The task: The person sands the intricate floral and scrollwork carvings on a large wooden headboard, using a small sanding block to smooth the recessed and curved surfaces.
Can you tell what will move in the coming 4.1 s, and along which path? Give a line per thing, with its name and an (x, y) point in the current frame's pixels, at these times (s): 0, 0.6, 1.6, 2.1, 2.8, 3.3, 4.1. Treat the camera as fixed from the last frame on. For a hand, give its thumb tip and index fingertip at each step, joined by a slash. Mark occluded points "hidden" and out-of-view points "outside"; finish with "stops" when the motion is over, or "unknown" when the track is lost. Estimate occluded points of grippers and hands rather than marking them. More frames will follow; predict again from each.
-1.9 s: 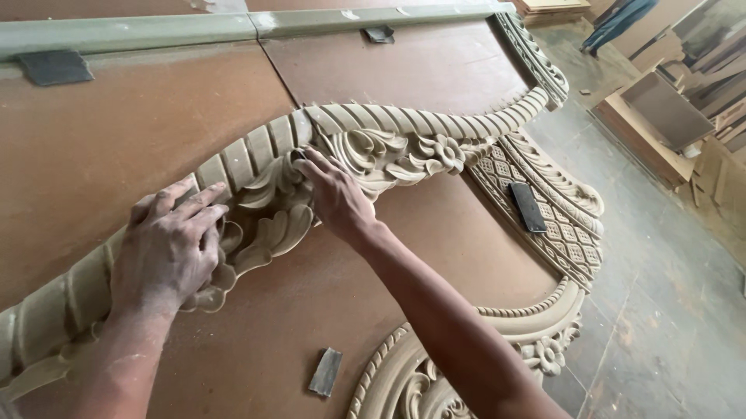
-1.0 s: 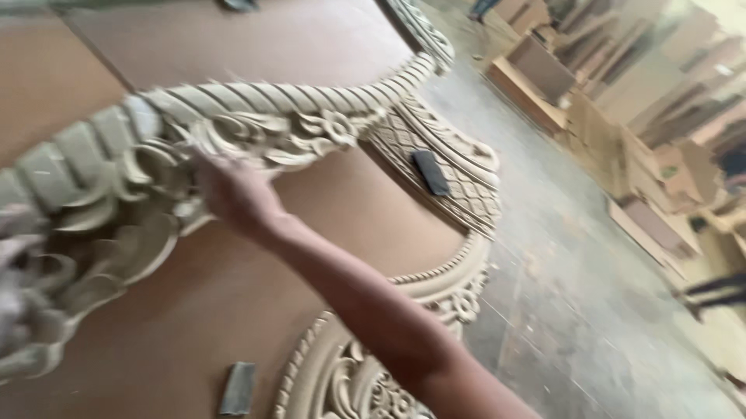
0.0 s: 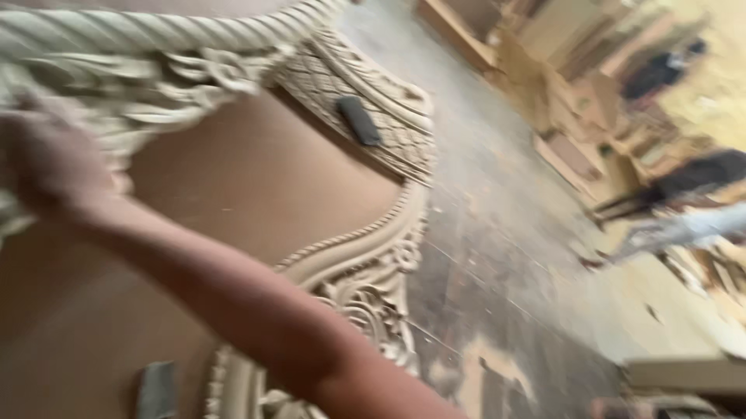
small dark folded sandpaper piece: (81, 137) (92, 136) (67, 131) (107, 148) (108, 139) (94, 124) (109, 145)
left hand: (22, 206)/(35, 189) outside outside outside outside outside outside
right hand: (31, 141)/(35, 130) (73, 136)/(75, 135) (33, 137)/(36, 123) (81, 143)/(81, 140) (97, 146)/(103, 155) (73, 134)/(77, 132) (85, 155)/(82, 138)

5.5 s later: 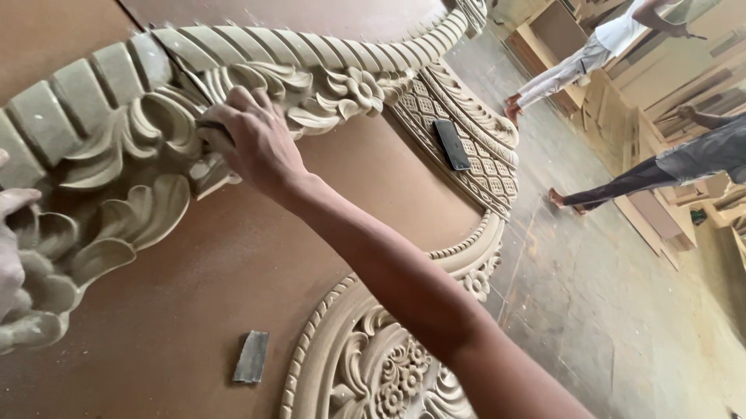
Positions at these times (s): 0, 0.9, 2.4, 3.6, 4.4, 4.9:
small dark folded sandpaper piece: (213, 128) (197, 104) (191, 98) (197, 112) (175, 75) (159, 67)
right hand: (208, 135)/(206, 120) (205, 111)/(186, 110) (176, 92)/(171, 83) (194, 110)/(184, 101) (178, 84)/(171, 69) (164, 76)/(151, 62)

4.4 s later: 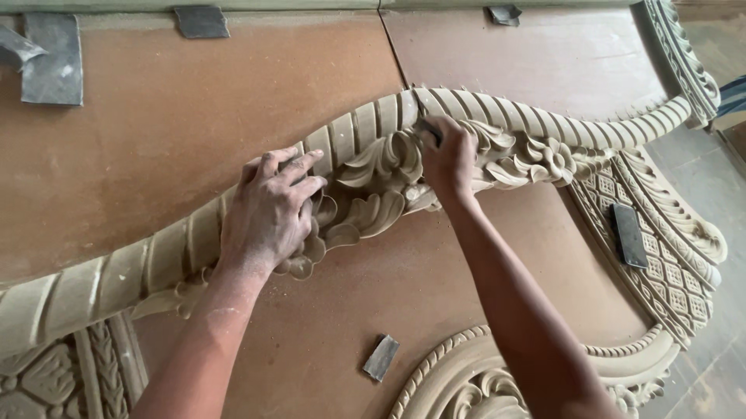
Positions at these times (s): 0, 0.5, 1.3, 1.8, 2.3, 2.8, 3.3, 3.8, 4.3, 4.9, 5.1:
small dark folded sandpaper piece: (429, 129) (426, 123) (439, 199) (417, 194) (425, 193) (408, 201) (408, 203) (419, 203) (431, 202) (420, 207) (417, 184)
left hand: (310, 197)/(319, 183) (309, 193)/(319, 184) (307, 193)/(317, 185) (304, 194)/(315, 186) (306, 201)/(314, 195) (293, 210)/(310, 197) (297, 205)/(311, 196) (299, 200)/(316, 194) (307, 199)/(320, 190) stops
right hand: (429, 135)/(428, 124) (426, 129)/(423, 118) (445, 203)/(435, 190) (432, 197)/(427, 194) (438, 201)/(427, 193) (427, 197)/(413, 199) (423, 189)/(416, 206) (426, 230)/(415, 234) (433, 201)/(429, 188) (416, 198)/(419, 189) (412, 187)/(412, 179)

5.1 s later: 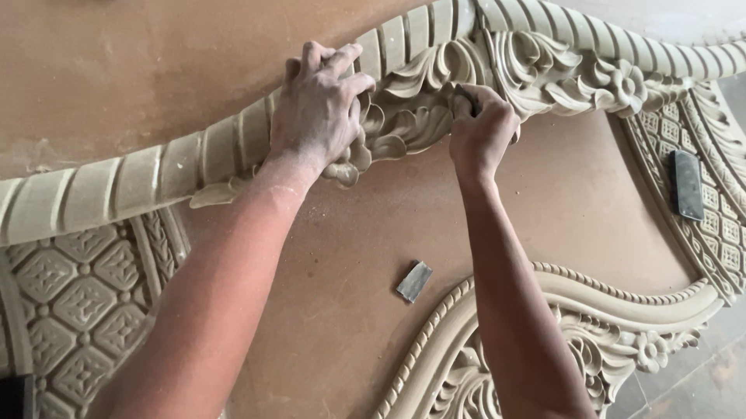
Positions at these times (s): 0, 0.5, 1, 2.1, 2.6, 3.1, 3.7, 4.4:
small dark folded sandpaper piece: (464, 98) (461, 117) (456, 122) (461, 126) hidden hidden (515, 133) (483, 134)
left hand: (354, 98)/(365, 89) (349, 92)/(361, 86) (349, 94)/(360, 91) (422, 118)/(438, 118) unknown
right hand: (459, 100)/(460, 92) (469, 123)/(463, 116) (468, 116)/(461, 125) (468, 149)/(452, 121) unknown

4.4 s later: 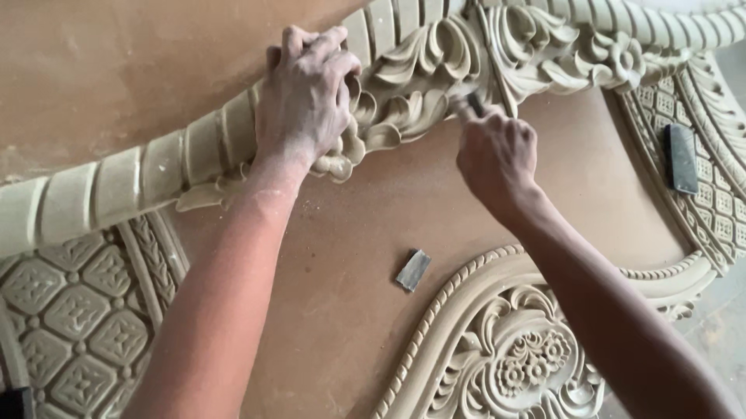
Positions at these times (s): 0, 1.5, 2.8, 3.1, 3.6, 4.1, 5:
small dark folded sandpaper piece: (473, 104) (433, 175) (498, 112) (525, 82) (497, 113) (501, 119) (499, 94)
right hand: (485, 124)/(462, 93) (427, 195)/(428, 159) (491, 135)/(488, 98) (527, 98)/(525, 71) (493, 127)/(507, 97) (500, 135)/(510, 108) (495, 115)/(501, 85)

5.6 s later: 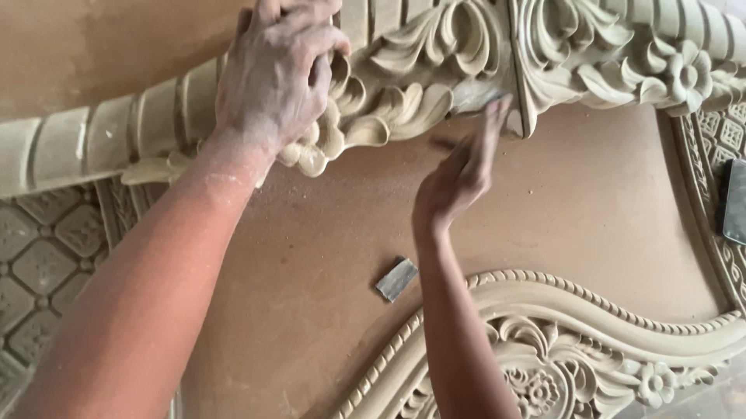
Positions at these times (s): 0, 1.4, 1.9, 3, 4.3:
small dark folded sandpaper piece: (495, 113) (537, 150) (523, 130) (507, 124) (508, 233)
left hand: (322, 51)/(337, 53) (317, 50)/(331, 53) (312, 44)/(327, 51) (316, 56)/(329, 62) (497, 255)/(532, 207)
right hand: (475, 133)/(489, 103) (546, 175)/(539, 145) (534, 170)/(533, 130) (504, 166)/(502, 105) (496, 234)/(487, 226)

